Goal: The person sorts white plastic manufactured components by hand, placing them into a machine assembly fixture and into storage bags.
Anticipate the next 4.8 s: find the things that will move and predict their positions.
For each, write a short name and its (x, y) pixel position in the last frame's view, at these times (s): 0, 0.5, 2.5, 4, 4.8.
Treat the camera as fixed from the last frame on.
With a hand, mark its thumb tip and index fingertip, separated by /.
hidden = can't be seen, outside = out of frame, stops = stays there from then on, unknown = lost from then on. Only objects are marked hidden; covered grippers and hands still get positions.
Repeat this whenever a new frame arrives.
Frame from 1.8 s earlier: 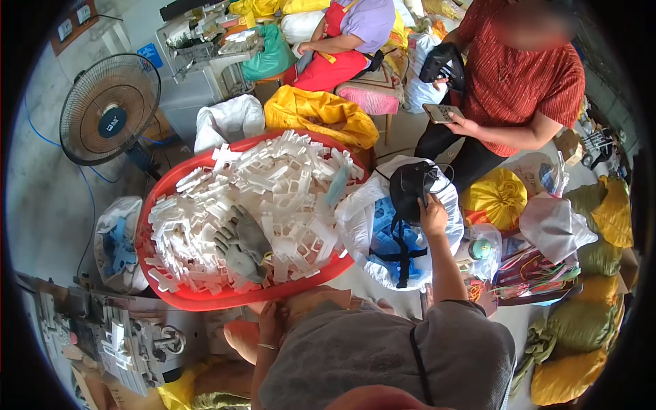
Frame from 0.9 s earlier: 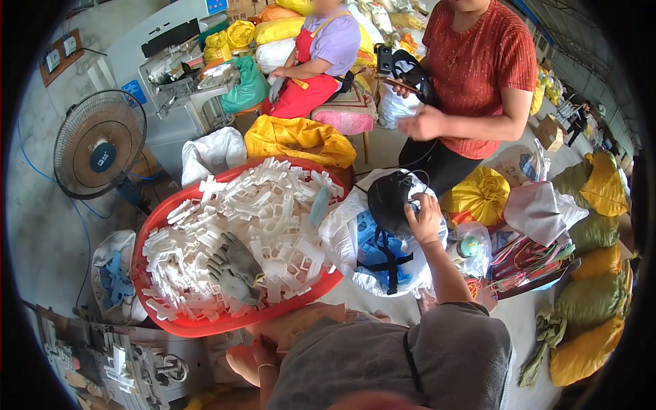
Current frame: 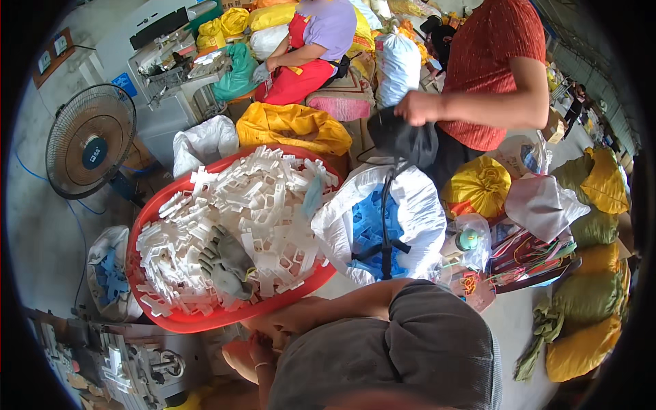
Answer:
white plastic toy gun shell: (115, 370) (115, 370) (115, 370) (115, 370) outside
white plastic toy gun shell: hidden hidden hidden (188, 252) (118, 375)
left hand: (261, 335)/(260, 331) (260, 335)/(258, 331) (280, 368)/(276, 361) (135, 396)/(124, 394) outside
right hand: (289, 335)/(282, 330) (286, 331)/(286, 328) (247, 263)/(228, 250) (201, 251)/(199, 247) (122, 355)/(111, 363)

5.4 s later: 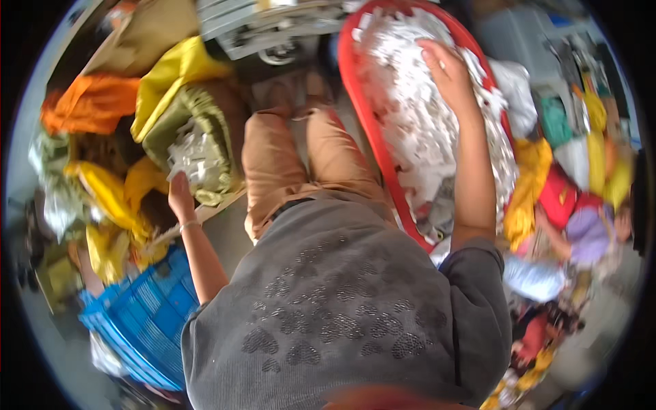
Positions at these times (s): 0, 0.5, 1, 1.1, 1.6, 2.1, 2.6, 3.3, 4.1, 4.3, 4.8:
white plastic toy gun shell: (187, 159) (197, 148) hidden hidden hidden hidden hidden hidden hidden hidden hidden
white plastic toy gun shell: outside outside outside outside outside outside outside (180, 129) (204, 140) hidden hidden
white plastic toy gun shell: hidden hidden hidden (440, 136) (434, 119) (420, 107) (430, 39) outside stops
left hand: (184, 176)/(182, 171) (218, 147)/(222, 142) (220, 143)/(222, 139) (223, 134)/(225, 129) (204, 69)/(206, 62) (237, 10)/outside outside (170, 149)/(160, 143) (227, 138)/(227, 133) (213, 144)/(215, 139) (227, 106)/(227, 100)
right hand: (426, 57)/(422, 46) (415, 123)/(424, 105) (441, 149)/(446, 135) (442, 148)/(448, 135) (440, 142)/(437, 132) (428, 132)/(421, 119) (434, 75)/(431, 56) (372, 4)/outside (429, 134)/(424, 121) (454, 120)/(459, 116) (404, 144)/(426, 126)

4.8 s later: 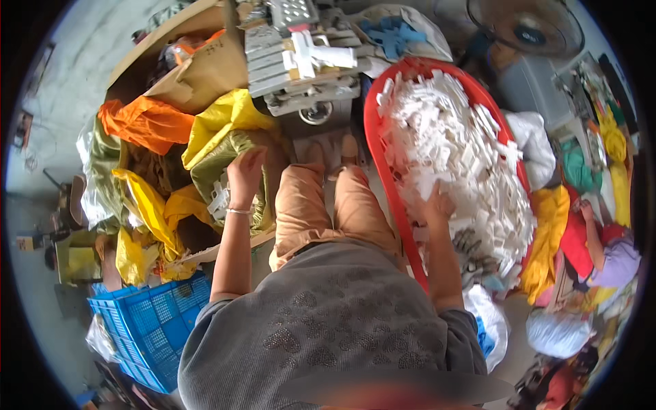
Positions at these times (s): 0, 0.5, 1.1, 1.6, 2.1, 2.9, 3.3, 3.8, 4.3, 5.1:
white plastic toy gun shell: (316, 55) (313, 60) (251, 69) (230, 179) (240, 179) hidden hidden hidden hidden hidden
white plastic toy gun shell: (426, 180) (446, 171) (353, 52) (311, 53) (318, 56) (318, 56) (318, 56) (315, 55) (240, 86) (226, 187)
white plastic toy gun shell: hidden hidden hidden hidden hidden hidden (455, 209) (463, 162) (318, 47) (311, 53)
left hand: (261, 155)/(261, 149) (280, 73)/(275, 56) (239, 101)/(230, 87) (220, 188)/(215, 181) (245, 186)/(249, 180) (249, 188)/(252, 184) (259, 159)/(262, 153) (291, 65)/(291, 49) (231, 116)/(223, 104) (234, 197)/(234, 192)
right hand: (420, 198)/(441, 181) (451, 201)/(454, 181) (391, 80)/(385, 60) (352, 61)/(345, 47) (442, 233)/(450, 212) (452, 244)/(463, 228) (447, 228)/(461, 209) (472, 164)/(465, 159) (334, 69)/(325, 38) (425, 147)/(427, 138)

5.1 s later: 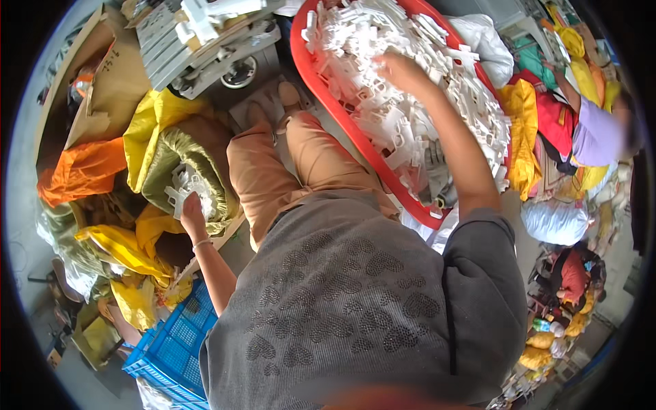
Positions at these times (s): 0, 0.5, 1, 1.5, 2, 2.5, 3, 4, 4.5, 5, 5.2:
white plastic toy gun shell: hidden hidden hidden hidden hidden (499, 120) (509, 118) (457, 113) (461, 130) (439, 92) (426, 75)
left hand: (194, 198)/(192, 193) (221, 168)/(217, 164) (248, 149)/(248, 142) (248, 174)/(246, 168) (251, 167)/(249, 168) (253, 174)/(252, 169) (254, 171)/(251, 167) (263, 179)/(262, 173) (274, 170)/(275, 163) (224, 154)/(222, 150) (178, 126)/(176, 119)
right hand: (375, 73)/(373, 63) (365, 79)/(363, 62) (428, 128)/(433, 119) (422, 118)/(433, 105) (470, 132)/(479, 128) (497, 136)/(500, 134) (509, 135)/(514, 133) (467, 120)/(470, 116) (462, 136)/(451, 128) (450, 122)/(443, 112) (436, 96)/(427, 80)

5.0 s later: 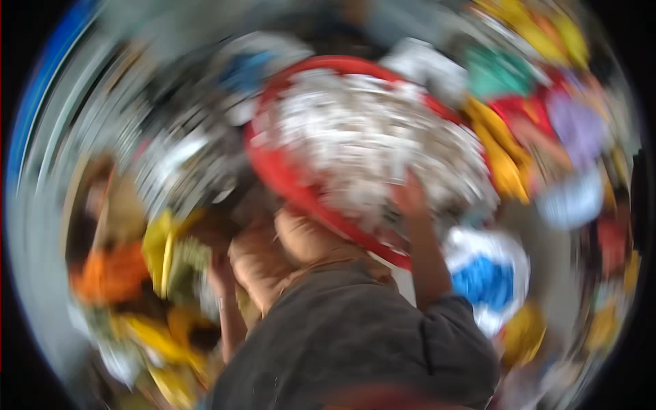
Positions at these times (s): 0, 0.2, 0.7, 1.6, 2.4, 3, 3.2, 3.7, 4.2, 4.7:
white plastic toy gun shell: (174, 161) (174, 161) (181, 151) (177, 282) (206, 288) hidden hidden hidden hidden hidden
white plastic toy gun shell: (382, 149) (363, 139) (269, 112) (178, 153) stops
white plastic toy gun shell: hidden hidden hidden hidden hidden (378, 173) (364, 157) (335, 143) (319, 164) (317, 160)
left hand: (226, 254)/(223, 251) (178, 239)/(175, 234) (173, 173)/(161, 160) (193, 301)/(179, 301) (225, 283)/(224, 279) (211, 258)/(209, 253) (163, 227)/(158, 221) (174, 175)/(157, 163) stops
right hand: (407, 169)/(397, 163) (380, 153)/(370, 142) (295, 128)/(287, 110) (204, 145)/(189, 140) (370, 197)/(360, 180) (389, 193)/(383, 175) (380, 173)/(377, 157) (355, 155)/(345, 150) (349, 170)/(334, 167) (338, 173)/(327, 162)

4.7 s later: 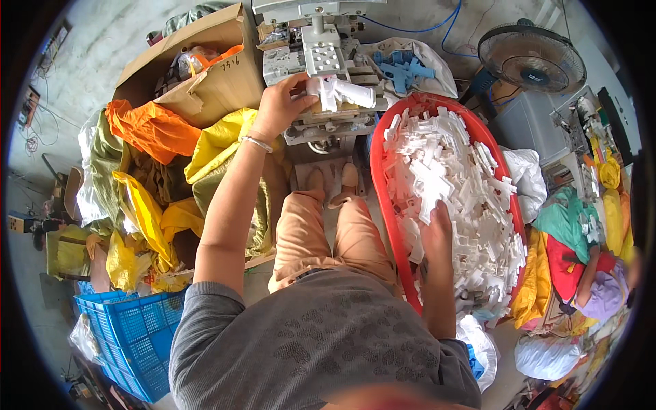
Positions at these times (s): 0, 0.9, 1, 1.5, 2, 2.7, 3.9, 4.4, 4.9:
white plastic toy gun shell: (338, 92) (220, 189) (222, 194) (235, 201) hidden hidden hidden hidden hidden
white plastic toy gun shell: (432, 188) (338, 87) (336, 89) (336, 89) (336, 89) (336, 89) (223, 186) (235, 204) hidden
white plastic toy gun shell: hidden hidden hidden hidden (415, 222) (433, 219) (338, 89) (331, 86) (331, 86)
left hand: (315, 100)/(307, 76) (213, 209)/(203, 201) (215, 212)/(205, 206) (241, 211)/(238, 204) (244, 214)/(244, 210) (285, 112)/(284, 102) (216, 204)/(207, 196) (245, 212)/(246, 209) (328, 209)/(330, 197)
right hand: (436, 209)/(432, 194) (370, 102)/(363, 77) (399, 121)/(397, 99) (431, 195)/(433, 186) (420, 225)/(425, 214) (446, 228)/(436, 222) (364, 101)/(359, 78) (436, 201)/(438, 193) (455, 216)/(460, 212)

